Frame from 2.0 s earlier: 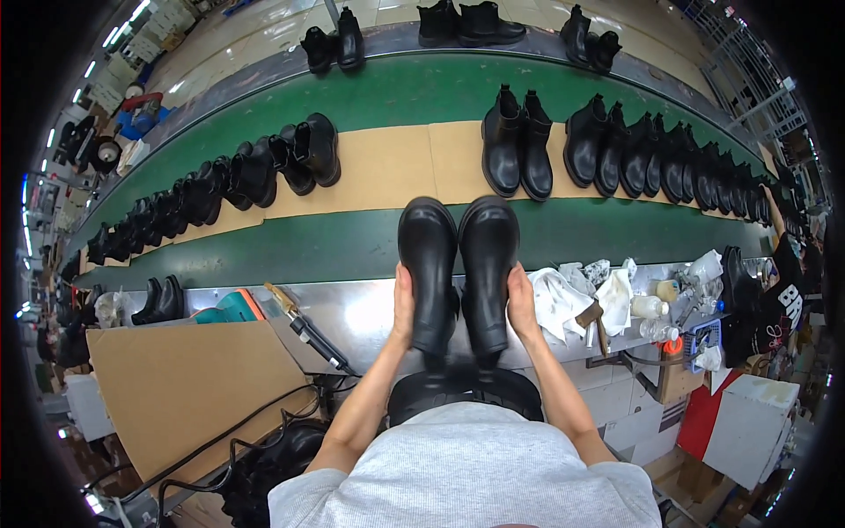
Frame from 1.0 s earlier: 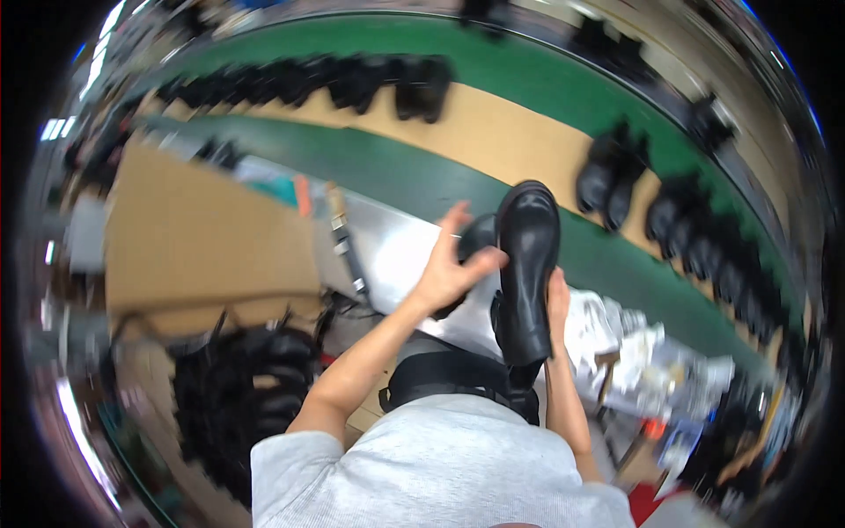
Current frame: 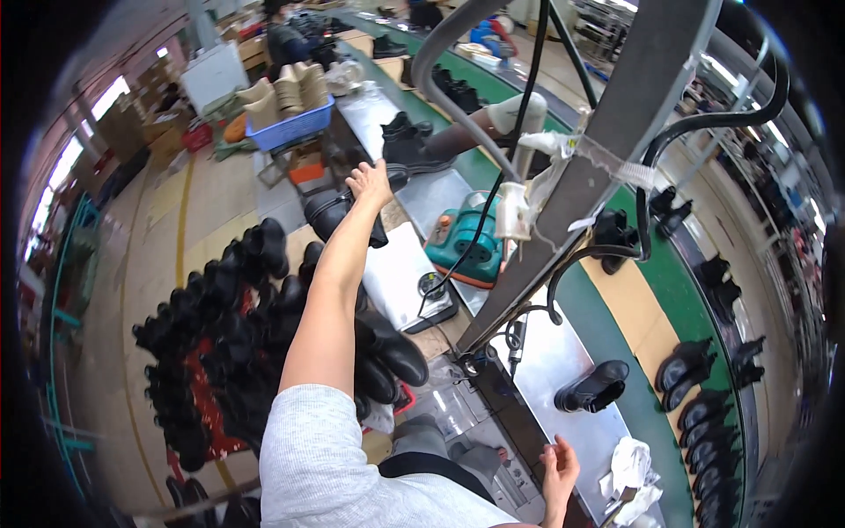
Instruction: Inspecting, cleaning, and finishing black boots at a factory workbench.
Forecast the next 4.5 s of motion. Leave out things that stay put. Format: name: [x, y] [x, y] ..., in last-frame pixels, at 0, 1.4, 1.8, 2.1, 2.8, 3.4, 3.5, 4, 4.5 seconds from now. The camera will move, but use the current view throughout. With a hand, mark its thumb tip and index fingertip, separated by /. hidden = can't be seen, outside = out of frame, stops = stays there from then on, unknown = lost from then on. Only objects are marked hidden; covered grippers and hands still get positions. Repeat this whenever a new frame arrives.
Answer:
black ankle boot: [346, 211] [276, 266] [481, 501] [545, 519] [563, 481] [564, 474] [566, 474] [571, 476] [584, 473]
thin wooden stick tool: hidden [617, 511] [613, 512] outside [615, 494] [601, 486] [602, 486] [598, 490] [606, 488]
left hand: [384, 191]/[378, 167] [336, 216]/[330, 226] [517, 490]/[499, 473] [571, 527]/[559, 505] [588, 508]/[580, 488] [587, 498]/[590, 490] [589, 497]/[589, 489] [591, 497]/[594, 490] [597, 492]/[615, 471]
right hand: [550, 450]/[556, 439] [601, 518]/[602, 515] [595, 522]/[603, 518] outside [576, 517]/[590, 508] [566, 508]/[584, 507] [569, 505]/[586, 504] [569, 506]/[580, 508] [581, 499]/[582, 506]

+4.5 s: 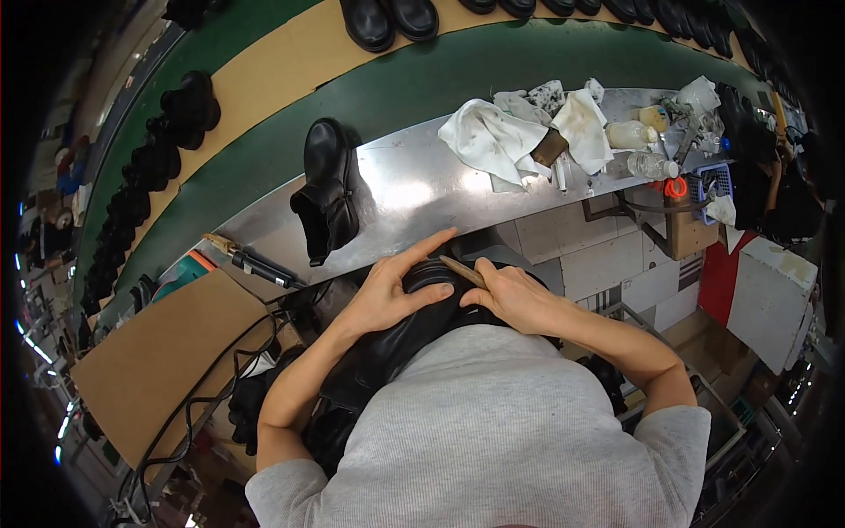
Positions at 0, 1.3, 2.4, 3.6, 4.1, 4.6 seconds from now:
black ankle boot: [326, 189] [326, 189] [333, 181] [333, 184] [339, 196] [287, 208]
black ankle boot: [389, 337] [392, 309] [397, 167] [398, 159] [413, 169] [402, 165]
thin wooden stick tool: [462, 271] [447, 241] [565, 105] stops
left hand: [452, 297]/[450, 231] [436, 258]/[436, 217] [335, 204]/[331, 202] [319, 203]/[344, 202] [337, 170]/[320, 168] [274, 163]/[303, 134]
right hand: [463, 302]/[489, 285] [451, 268]/[477, 258] [398, 161]/[412, 155] [413, 143]/[403, 151] [390, 156]/[405, 121] [354, 136]/[341, 130]

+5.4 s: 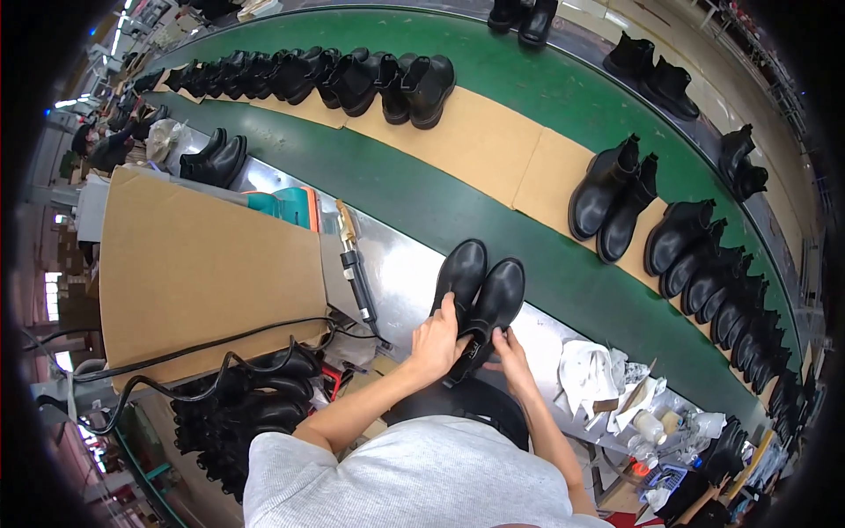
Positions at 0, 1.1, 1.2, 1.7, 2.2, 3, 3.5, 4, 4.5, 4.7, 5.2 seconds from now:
black ankle boot: [458, 280] [472, 107] stops
black ankle boot: [491, 310] [511, 115] stops
black ankle boot with pull tab: [601, 189] [597, 192] [602, 193] [534, 280] [512, 308] [512, 308] [557, 283] [524, 310] [557, 338] [558, 345] [560, 363]
black ankle boot with pull tab: [627, 211] [621, 223] [621, 226] [484, 285] [470, 311] [470, 311] [526, 329] [505, 259] [477, 305] [480, 313] [479, 319]
corded heat tool with brass tip: [354, 267] [351, 258] [348, 247] [344, 242] [352, 247] [360, 245] stops
left hand: [467, 334]/[450, 307] [360, 283]/[340, 278] [354, 273]/[335, 269] [356, 266]/[337, 266] [358, 267]/[349, 261] [418, 272]/[418, 280] [460, 270]/[493, 298] [486, 281]/[523, 301] [478, 295]/[504, 308] [490, 318]/[504, 318] [467, 277]/[497, 308]
right hand: [497, 329]/[500, 323] [607, 180]/[626, 174] [614, 187]/[631, 193] [534, 322]/[536, 319] [518, 376]/[513, 369] [561, 316]/[553, 317] [557, 322]/[527, 318] [583, 324]/[565, 309] [575, 353]/[559, 334] [566, 348]/[547, 333] [542, 350]/[523, 336]

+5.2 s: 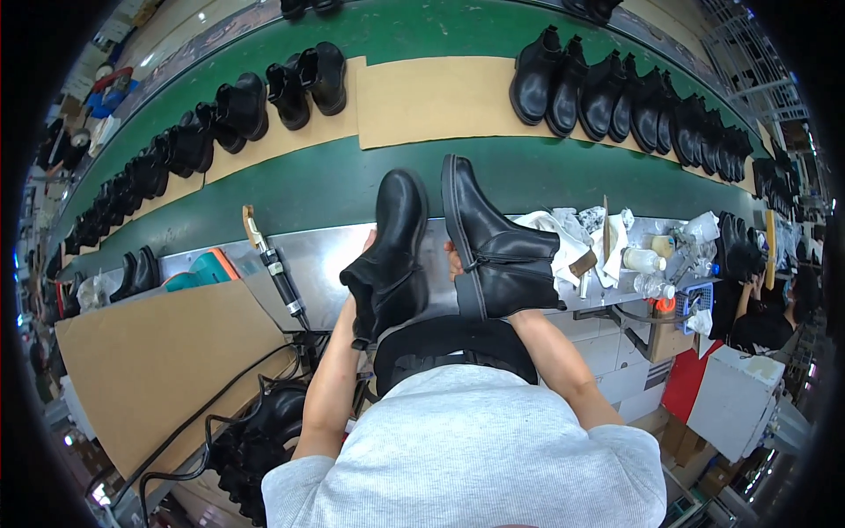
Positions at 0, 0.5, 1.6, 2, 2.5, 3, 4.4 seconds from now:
black ankle boot with pull tab: [495, 248] [427, 275] [553, 314] [575, 313] [557, 313] [550, 316] [557, 320]
white cleaning cloth: [561, 240] [561, 240] [619, 297] [605, 320] [577, 294] [574, 297] [569, 268]
small clear plastic bottle: [654, 286] [654, 286] [647, 282] [633, 285] [658, 291] stops
left hand: [364, 232]/[407, 239] [359, 202]/[403, 184] [555, 219]/[558, 230] [572, 211]/[580, 229] [559, 219]/[553, 228] [547, 219]/[549, 240] [554, 227]/[556, 242]
right hand: [471, 248]/[449, 249] [485, 232]/[499, 214] [652, 281]/[650, 273] [632, 307]/[642, 289] [566, 288]/[573, 272] [557, 293]/[559, 278] [566, 274]/[565, 264]

